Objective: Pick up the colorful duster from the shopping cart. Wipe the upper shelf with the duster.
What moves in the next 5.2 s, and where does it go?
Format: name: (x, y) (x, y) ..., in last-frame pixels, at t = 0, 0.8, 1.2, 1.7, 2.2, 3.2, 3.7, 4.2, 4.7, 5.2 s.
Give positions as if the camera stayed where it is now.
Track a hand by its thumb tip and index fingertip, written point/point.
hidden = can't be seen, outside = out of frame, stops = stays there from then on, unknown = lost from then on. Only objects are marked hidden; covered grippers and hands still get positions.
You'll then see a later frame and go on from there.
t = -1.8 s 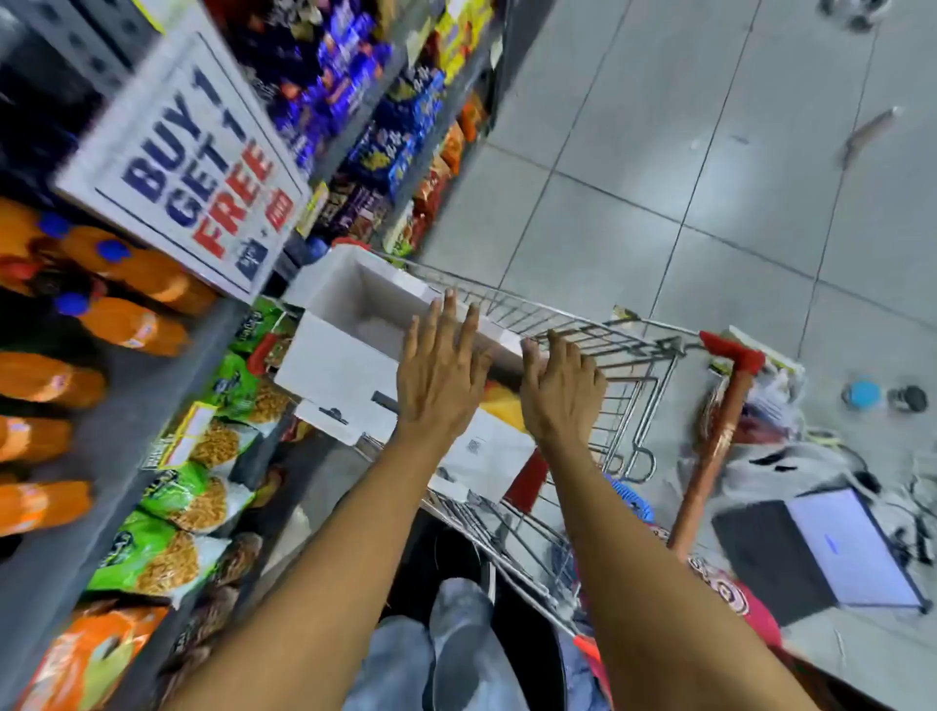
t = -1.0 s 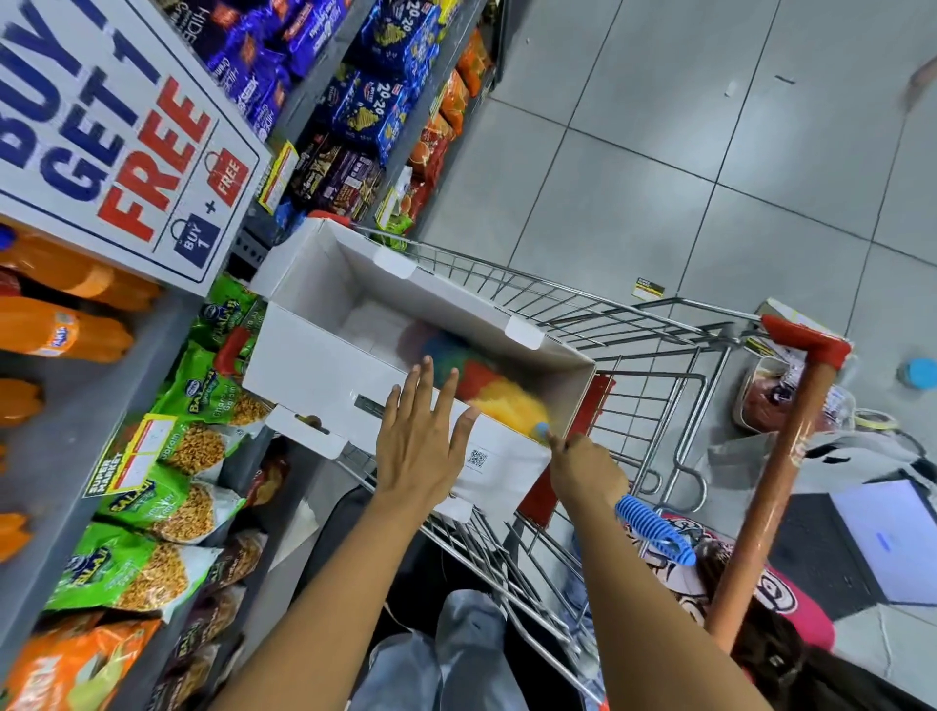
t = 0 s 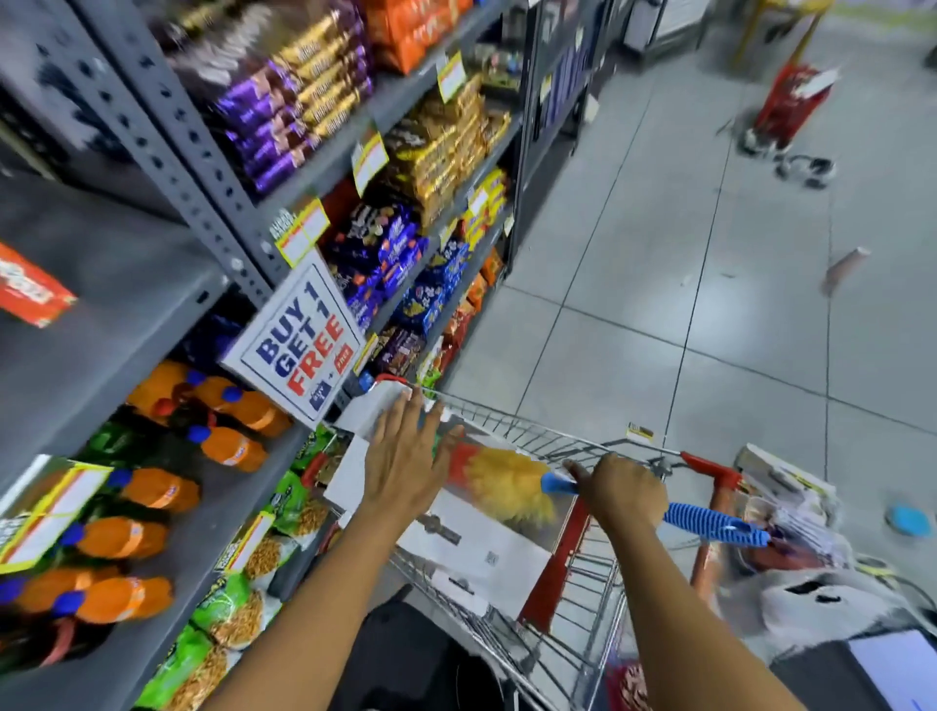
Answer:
rainbow feather duster with blue handle: (507, 481) (210, 198) hidden hidden hidden hidden hidden hidden hidden hidden
right hand: (571, 456)/(611, 471) (526, 181)/(608, 304) unknown

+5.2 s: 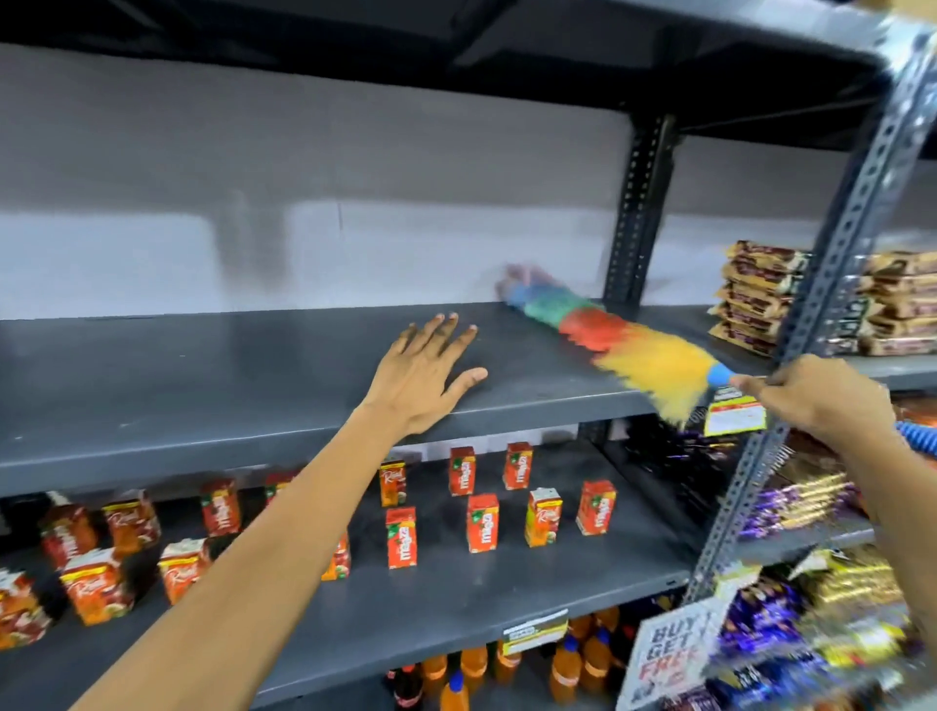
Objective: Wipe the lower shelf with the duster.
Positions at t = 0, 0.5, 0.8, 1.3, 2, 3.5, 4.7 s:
rainbow feather duster with blue handle: (662, 362) (400, 400) (396, 359) (321, 373) (269, 359) (524, 388) outside
left hand: (477, 370)/(469, 323) (414, 347)/(401, 300) (304, 356)/(287, 319) (311, 364)/(301, 316) (263, 370)/(255, 326) (487, 357)/(478, 315) (684, 536)/(681, 491)
right hand: (726, 375)/(775, 413) (494, 389)/(547, 419) (454, 351)/(464, 347) (362, 365)/(367, 361) (307, 356)/(306, 348) (596, 395)/(593, 395) outside

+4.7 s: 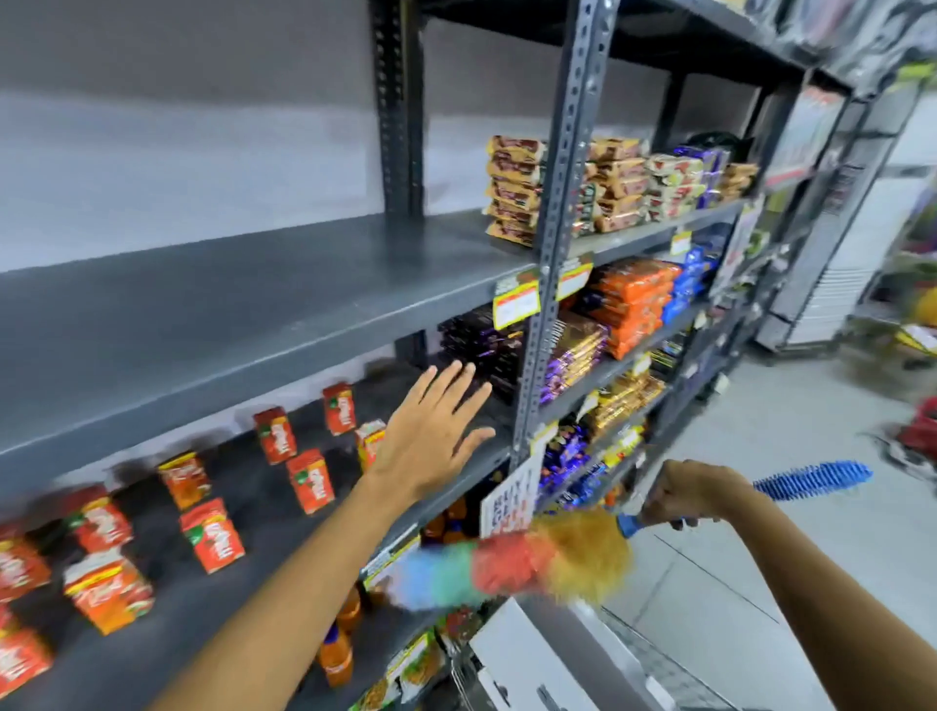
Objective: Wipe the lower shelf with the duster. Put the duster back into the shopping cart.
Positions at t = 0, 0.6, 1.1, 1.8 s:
rainbow feather duster with blue handle: (590, 544) (669, 656) (642, 710) outside
left hand: (490, 426)/(483, 387) (582, 576)/(572, 546) (597, 676)/(592, 652) outside
right hand: (636, 521)/(662, 531) (697, 645)/(718, 639) outside outside

